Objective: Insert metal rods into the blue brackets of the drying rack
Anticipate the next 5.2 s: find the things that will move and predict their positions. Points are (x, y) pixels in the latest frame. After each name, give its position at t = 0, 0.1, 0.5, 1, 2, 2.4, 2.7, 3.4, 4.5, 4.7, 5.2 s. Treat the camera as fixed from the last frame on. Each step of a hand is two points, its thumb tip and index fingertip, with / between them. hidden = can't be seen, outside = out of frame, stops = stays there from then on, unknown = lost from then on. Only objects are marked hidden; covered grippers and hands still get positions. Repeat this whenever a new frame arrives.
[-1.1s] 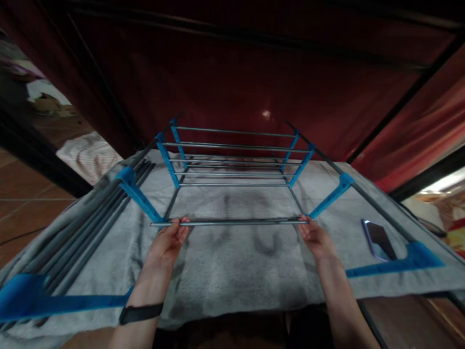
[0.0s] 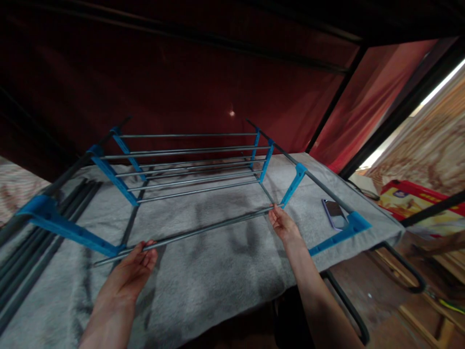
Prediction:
gray metal rod: (201, 231) (201, 230) (202, 230) (202, 230) (200, 231) (201, 230) (202, 230) (200, 230) (208, 231) (212, 229) (213, 229)
right hand: (274, 208)/(278, 208) (274, 207)/(278, 208) (274, 205)/(278, 206) (273, 205)/(277, 207) (259, 208)/(261, 209) (260, 208)/(263, 210) (258, 211)/(263, 210) (256, 211)/(262, 212) (257, 214)/(260, 212) (259, 217)/(259, 214) (260, 217)/(259, 215)

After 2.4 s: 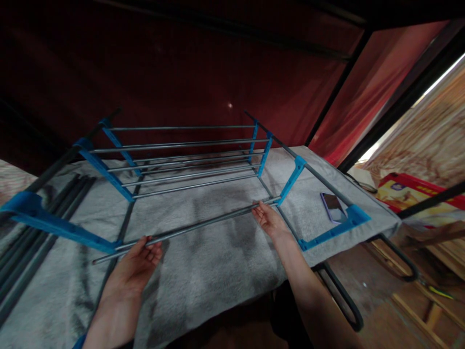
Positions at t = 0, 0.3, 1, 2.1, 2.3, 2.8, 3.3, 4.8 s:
gray metal rod: (199, 225) (200, 225) (198, 225) (205, 226) (210, 224) (211, 224) (215, 224) (229, 223)
right hand: (258, 202)/(261, 204) (256, 205)/(262, 204) (255, 205)/(261, 207) (256, 208)/(258, 207) (258, 211)/(257, 208) (258, 211)/(257, 209) (260, 212)/(259, 209) (274, 212)/(273, 208)

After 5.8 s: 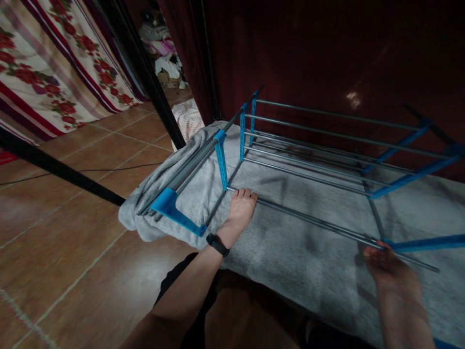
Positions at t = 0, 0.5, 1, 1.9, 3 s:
gray metal rod: (318, 224) (306, 215) (300, 212) (294, 210) (290, 205)

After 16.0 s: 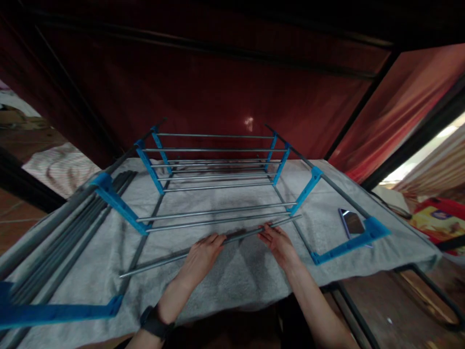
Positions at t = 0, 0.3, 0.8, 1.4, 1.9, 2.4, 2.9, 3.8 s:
gray metal rod: (222, 242) (210, 238) (212, 240) (217, 239) (215, 239) (225, 240) (251, 232) (258, 228)
left hand: (221, 247)/(227, 240) (211, 240)/(217, 235) (222, 240)/(225, 235) (218, 242)/(221, 238) (220, 239)/(222, 236) (224, 243)/(226, 241) (210, 241)/(212, 240) (184, 232)/(181, 226)
right hand: (265, 226)/(267, 227) (279, 218)/(280, 220) (274, 221)/(275, 221) (298, 219)/(297, 217) (279, 227)/(282, 228) (278, 231)/(280, 231) (286, 227)/(284, 225) (292, 225)/(290, 223)

